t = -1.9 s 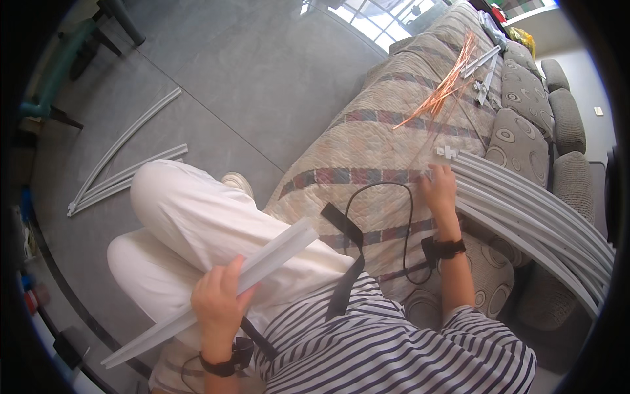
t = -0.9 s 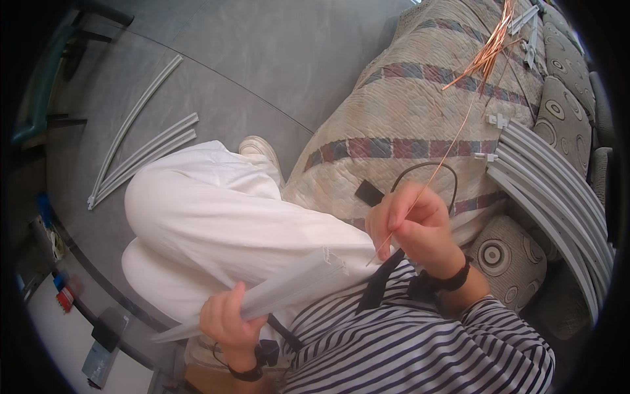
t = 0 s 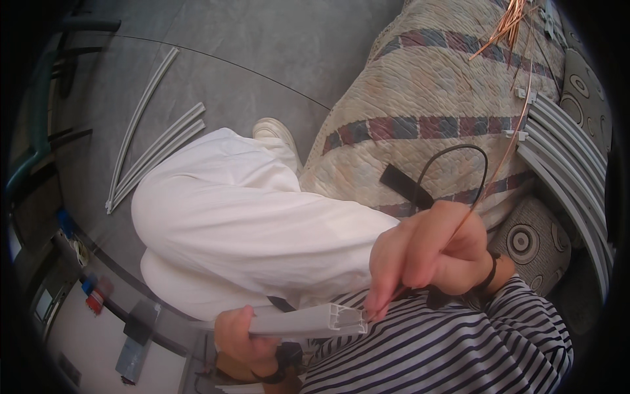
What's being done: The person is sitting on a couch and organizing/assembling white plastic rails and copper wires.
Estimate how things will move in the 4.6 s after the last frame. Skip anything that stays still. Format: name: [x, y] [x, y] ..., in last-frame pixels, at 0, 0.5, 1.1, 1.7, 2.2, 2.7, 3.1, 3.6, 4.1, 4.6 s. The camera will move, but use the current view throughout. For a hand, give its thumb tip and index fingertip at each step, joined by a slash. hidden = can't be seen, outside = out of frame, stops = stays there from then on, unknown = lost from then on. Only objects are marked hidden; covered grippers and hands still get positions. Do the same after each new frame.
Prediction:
long white plastic rail: [271, 323] [273, 339] [281, 351] [278, 354] [279, 346] [272, 328] [267, 308] [266, 297] stops
thin copper wire: [495, 175] [531, 169] [530, 165] [508, 178] [500, 224] [481, 194] [463, 171] [468, 157] [463, 137] [457, 140]
left hand: [279, 321]/[246, 305] [272, 327]/[245, 317] [286, 335]/[251, 324] [297, 338]/[255, 339] [306, 335]/[252, 323] [297, 331]/[257, 317] [288, 312]/[248, 287] [283, 316]/[247, 279] stops
right hand: [421, 277]/[416, 278] [431, 289]/[422, 307] [448, 301]/[440, 309] [435, 310]/[434, 313] [445, 303]/[445, 311] [447, 291]/[454, 281] [413, 234]/[410, 220] [402, 212]/[393, 203] [399, 198]/[394, 187] [388, 201]/[381, 192]

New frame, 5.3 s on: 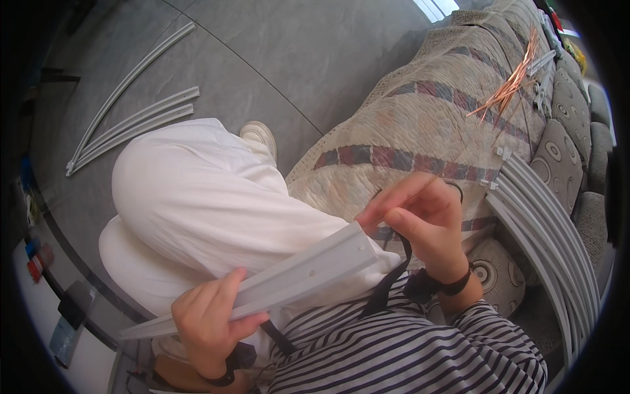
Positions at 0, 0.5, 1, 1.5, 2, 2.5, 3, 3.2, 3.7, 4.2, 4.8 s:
long white plastic rail: [256, 293] [253, 286] [253, 284] [256, 282] [228, 294] [199, 309] [198, 308] [213, 299] [229, 286] [218, 290] [216, 298]
thin copper wire: [461, 165] [451, 161] [439, 160] [438, 161] hidden hidden hidden hidden [499, 134] hidden [525, 106]
left hand: [272, 310]/[237, 270] [271, 301]/[240, 264] [270, 301]/[242, 263] [272, 297]/[244, 260] [275, 288]/[247, 256] [283, 279]/[252, 255] [282, 280]/[252, 254] [280, 281]/[251, 253] [266, 282]/[242, 256] [267, 270]/[241, 246] [273, 267]/[248, 242]
right hand: [390, 211]/[386, 202] [383, 206]/[380, 198] [381, 203]/[375, 196] [376, 201]/[370, 195] [376, 190]/[374, 187] [414, 149]/[411, 152] [404, 153]/[403, 159] [380, 176]/[388, 182] [468, 144]/[464, 147] [603, 149]/[600, 148] [511, 109]/[507, 108]

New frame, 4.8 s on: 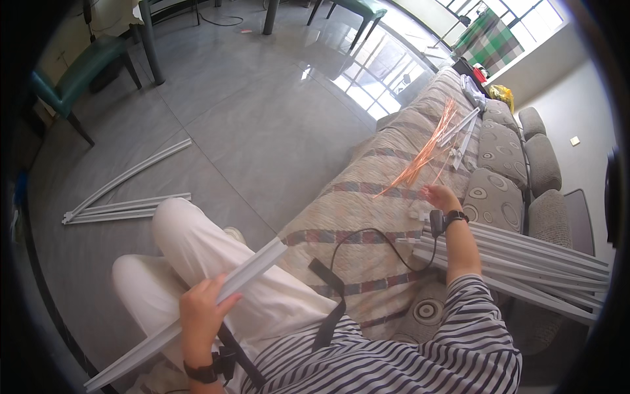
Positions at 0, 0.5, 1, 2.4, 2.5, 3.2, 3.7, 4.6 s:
long white plastic rail: [197, 312] [182, 329] [168, 344] [123, 252] [143, 245] [193, 300] [199, 282] [200, 282]
left hand: [238, 296]/[223, 275] [242, 293]/[231, 270] [137, 366]/[131, 383] [125, 290]/[111, 277] [139, 295]/[125, 283] [169, 309]/[155, 301] [171, 306]/[156, 301] [172, 301]/[158, 298]
right hand: [429, 181]/[425, 182] [378, 206]/[384, 183] [268, 253]/[238, 239] [229, 262]/[231, 212] [233, 245]/[242, 199] [331, 200]/[311, 193] [322, 222]/[324, 219] [476, 119]/[466, 111]

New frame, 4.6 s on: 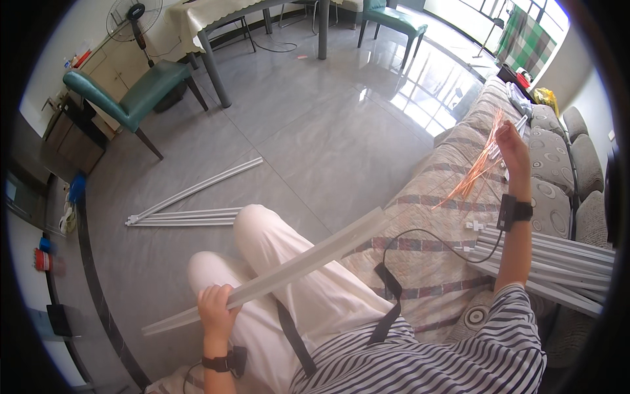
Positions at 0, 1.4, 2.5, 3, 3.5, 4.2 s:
left hand: [242, 297]/[230, 293] [238, 297]/[230, 294] [234, 297]/[226, 294] [237, 298]/[229, 295] [238, 296]/[231, 294] [229, 300]/[222, 300]
right hand: [509, 125]/[499, 119] [409, 194]/[407, 195] [469, 151]/[449, 137] [387, 215]/[383, 211] [410, 195]/[407, 200] [502, 145]/[498, 146]

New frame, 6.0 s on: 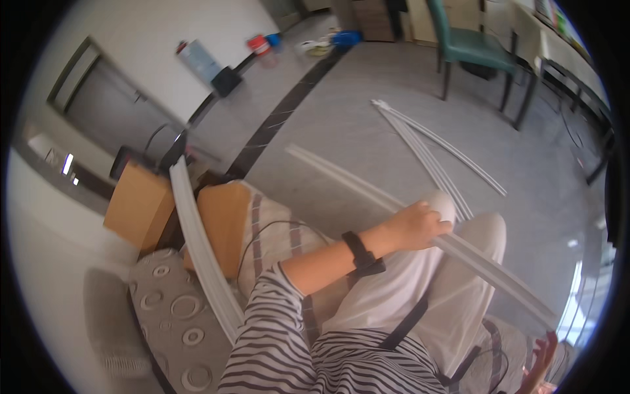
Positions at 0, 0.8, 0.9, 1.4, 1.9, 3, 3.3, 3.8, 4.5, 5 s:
long white plastic rail: [433, 231] [349, 176] [346, 151] [298, 150] [182, 202] [191, 243] [193, 261] stops
long white plastic rail: [421, 158] [421, 158] [421, 158] [421, 158] [421, 158] [421, 158] [421, 158] [421, 158] [430, 180] [437, 179]
left hand: [427, 237]/[437, 229] [379, 191]/[394, 177] [383, 187]/[365, 148] [361, 265]/[346, 229] [204, 263]/[193, 250] [209, 303]/[197, 296] [242, 287]/[229, 269] [407, 234]/[408, 210] [383, 238]/[384, 228] [378, 227]/[380, 218]
right hand: [548, 340]/[555, 327] [438, 337]/[449, 320] [436, 331]/[444, 315] [369, 315]/[381, 285] [383, 312]/[383, 304] [388, 308]/[386, 306] [393, 308]/[389, 304] [517, 250]/[515, 250] [449, 226]/[453, 218] [482, 262]/[485, 255]

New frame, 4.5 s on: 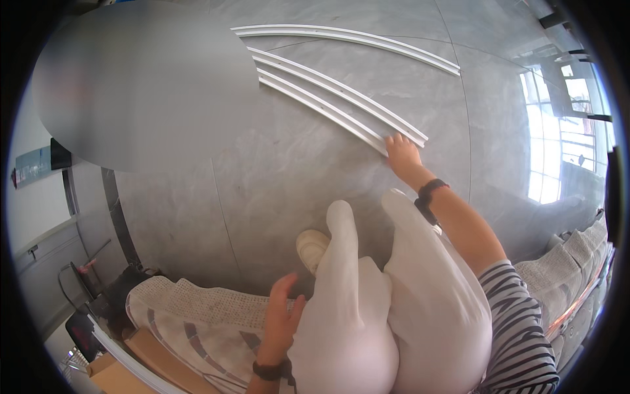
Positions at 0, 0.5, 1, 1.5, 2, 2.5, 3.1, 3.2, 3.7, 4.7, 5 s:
long white plastic rail: [320, 108] [336, 163] outside outside outside outside outside outside [428, 339] [437, 350] [442, 347]
small white plastic end connector: hidden hidden [51, 131] [162, 265] [192, 384] outside hidden hidden hidden hidden hidden
left hand: [300, 298]/[292, 278] [281, 315]/[273, 299] outside/[192, 351] [285, 393]/[270, 371] [188, 387]/[193, 375] outside outside outside outside outside outside
right hand: [388, 158]/[389, 143] [468, 218]/[470, 205] [554, 310]/[562, 302] [530, 323]/[537, 316] [488, 339]/[493, 326] [484, 334]/[490, 319] [433, 390]/[431, 392] outside [552, 316]/[550, 310] [558, 304]/[552, 295] [545, 320]/[543, 314]

